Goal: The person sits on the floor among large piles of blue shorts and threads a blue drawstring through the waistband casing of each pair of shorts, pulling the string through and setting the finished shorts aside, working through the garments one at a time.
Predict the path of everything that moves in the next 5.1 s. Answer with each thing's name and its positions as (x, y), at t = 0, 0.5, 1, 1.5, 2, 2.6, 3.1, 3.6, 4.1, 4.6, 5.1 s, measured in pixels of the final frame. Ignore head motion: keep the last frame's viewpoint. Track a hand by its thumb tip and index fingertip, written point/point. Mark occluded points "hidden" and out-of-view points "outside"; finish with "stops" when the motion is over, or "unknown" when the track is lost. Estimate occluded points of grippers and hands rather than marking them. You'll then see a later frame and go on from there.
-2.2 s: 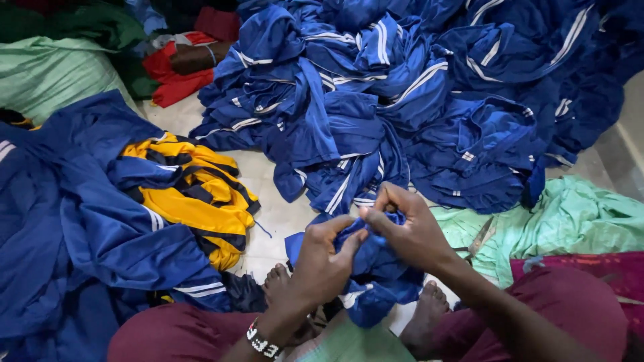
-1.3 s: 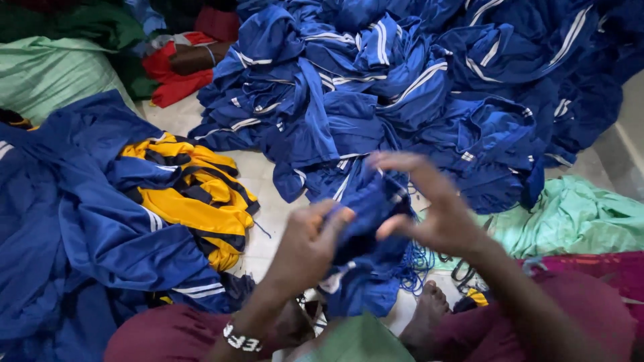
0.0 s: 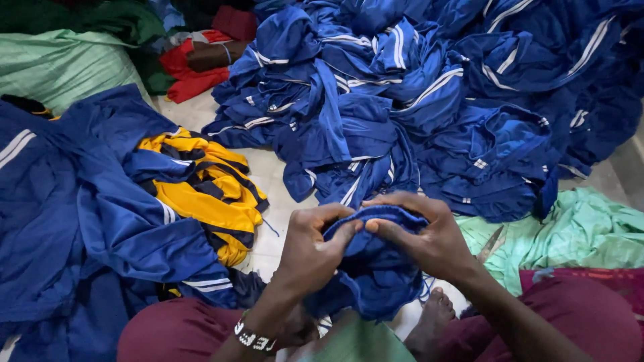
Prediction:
blue shorts with white stripes: (372, 266) (382, 269) (388, 268) (383, 268) (340, 235) (368, 247) (376, 249) (377, 272) (371, 248) (383, 262) (383, 248)
left hand: (358, 227)/(363, 227) (370, 234)/(373, 226) (374, 244)/(378, 237) (373, 221)/(364, 255) (290, 189)/(307, 205) (335, 221)/(347, 235) (362, 219)/(368, 220) (375, 229)/(378, 228) (328, 228)/(345, 211) (360, 236)/(360, 216) (337, 233)/(361, 207)
right hand: (370, 231)/(371, 210) (370, 230)/(363, 212) (396, 214)/(403, 221) (396, 197)/(376, 228) (484, 166)/(482, 167) (443, 196)/(440, 193) (388, 250)/(370, 187) (357, 238)/(360, 185) (403, 190)/(411, 199) (365, 227)/(357, 207) (416, 187)/(425, 188)

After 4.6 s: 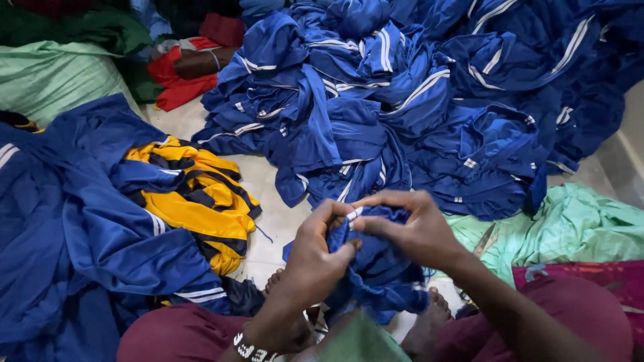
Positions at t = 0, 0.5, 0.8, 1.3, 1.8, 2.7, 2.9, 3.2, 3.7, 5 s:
blue shorts with white stripes: (377, 266) (377, 252) (379, 275) (377, 265) (355, 248) (357, 249) (354, 267) (370, 262) (368, 256) (377, 271)
left hand: (355, 240)/(354, 221) (332, 238)/(356, 212) (369, 233)/(372, 235) (362, 225)/(358, 251) (338, 221)/(340, 243) (317, 222)/(336, 234) (351, 236)/(349, 253) (350, 231)/(351, 224) (313, 233)/(331, 212) (364, 237)/(362, 234)
right hand: (359, 231)/(351, 212) (409, 193)/(418, 193) (373, 214)/(384, 222) (399, 192)/(385, 228) (400, 223)/(398, 201) (416, 245)/(409, 208) (370, 262)/(359, 198) (371, 226)/(381, 219) (387, 210)/(385, 208) (377, 213)/(367, 205)

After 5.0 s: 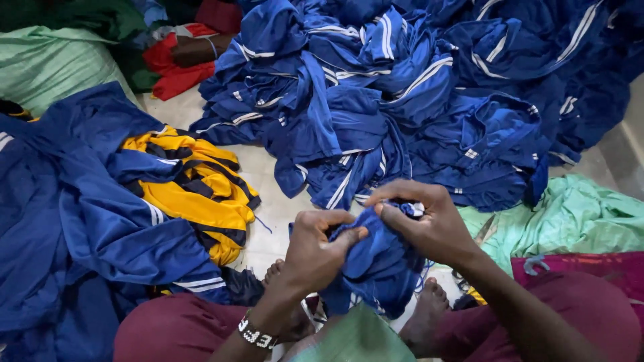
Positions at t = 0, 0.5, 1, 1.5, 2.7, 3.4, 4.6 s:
blue shorts with white stripes: (377, 263) (374, 267) (382, 261) (384, 256) (369, 244) (362, 257) (366, 265)
left hand: (364, 230)/(362, 226) (357, 229)/(364, 221) (367, 228)/(371, 232) (356, 247)/(371, 217) (361, 203)/(350, 172) (333, 176)/(357, 201) (351, 232)/(348, 225)
right hand: (377, 205)/(368, 196) (358, 223)/(358, 210) (373, 208)/(380, 208) (372, 211)/(375, 202) (388, 190)/(366, 183) (384, 177)/(347, 182) (367, 198)/(361, 185)

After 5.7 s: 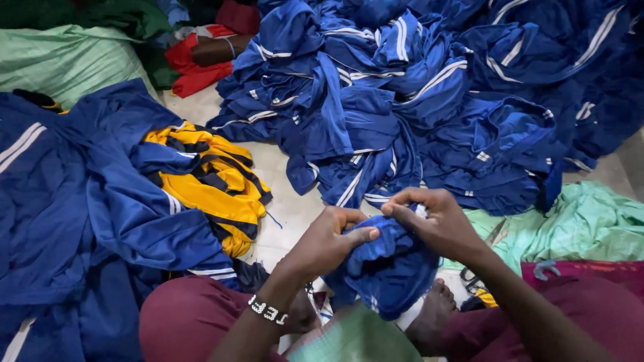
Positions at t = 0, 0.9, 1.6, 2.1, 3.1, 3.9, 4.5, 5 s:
blue shorts with white stripes: (387, 266) (380, 281) (386, 278) (374, 274) (367, 269) (375, 272) (397, 231) (383, 259)
left hand: (378, 239)/(376, 244) (377, 237)/(375, 241) (379, 234)/(382, 237) (361, 200)/(352, 201) (356, 187)/(345, 178) (390, 206)/(387, 214) (410, 232)/(407, 226) (380, 228)/(383, 229)
right hand: (391, 213)/(387, 217) (373, 237)/(375, 223) (380, 225)/(382, 226) (369, 223)/(381, 225) (357, 216)/(340, 207) (385, 177)/(358, 186) (445, 156)/(446, 157) (395, 170)/(376, 196)

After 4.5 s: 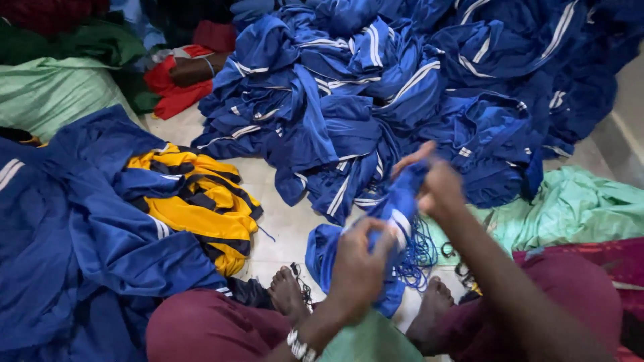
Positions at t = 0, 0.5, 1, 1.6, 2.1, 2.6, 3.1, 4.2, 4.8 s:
blue shorts with white stripes: (382, 236) (371, 266) (373, 269) (361, 278) (347, 270) (362, 256) (369, 255) (338, 235) (354, 248)
blue drawstring: hidden (362, 206) (401, 200) (381, 222) (362, 221) (337, 220) (335, 214) hidden hidden
left hand: (393, 237)/(390, 231) (364, 236)/(368, 236) (391, 230)/(382, 247) (364, 246)/(353, 267) (337, 251)/(347, 234) (333, 231)/(336, 221) (315, 221)/(319, 222) (222, 180)/(227, 180) (317, 180)/(324, 190)
right hand: (420, 158)/(421, 158) (371, 178)/(357, 205) (420, 152)/(415, 170) (396, 172)/(390, 189) (335, 237)/(359, 224) (385, 206)/(406, 198) (405, 191)/(423, 189) (450, 278)/(458, 272) (421, 294)/(432, 286)

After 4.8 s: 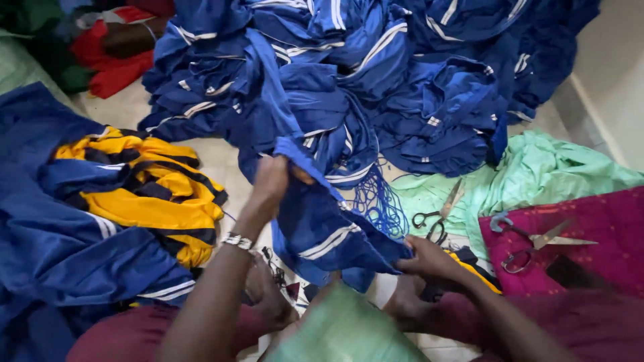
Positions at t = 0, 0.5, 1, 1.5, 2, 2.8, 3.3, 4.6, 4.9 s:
blue shorts with white stripes: (327, 226) (347, 215) (353, 214) (352, 214) (354, 218) (351, 235) (351, 222) (341, 224) (341, 224)
black-handled scissors: (441, 216) (438, 201) (445, 203) (445, 205) (441, 212) (331, 287) (313, 247) (433, 207) (433, 207)
blue drawstring: hidden hidden hidden hidden hidden (299, 215) (290, 208) hidden (365, 169)
left hand: (284, 156)/(292, 166) (334, 175)/(337, 191) (334, 188)/(337, 199) (334, 190)/(335, 201) (322, 206)/(322, 214) (293, 209)/(295, 220) (288, 211)/(293, 222) (340, 204)/(345, 215) (356, 169)/(363, 172)
right hand: (396, 266)/(406, 257) (423, 212)/(439, 215) (426, 215)/(446, 216) (423, 213)/(445, 216) (432, 205)/(428, 210) (342, 306)/(346, 305) (319, 243)/(332, 251) (396, 209)/(398, 187) (354, 189)/(358, 189)

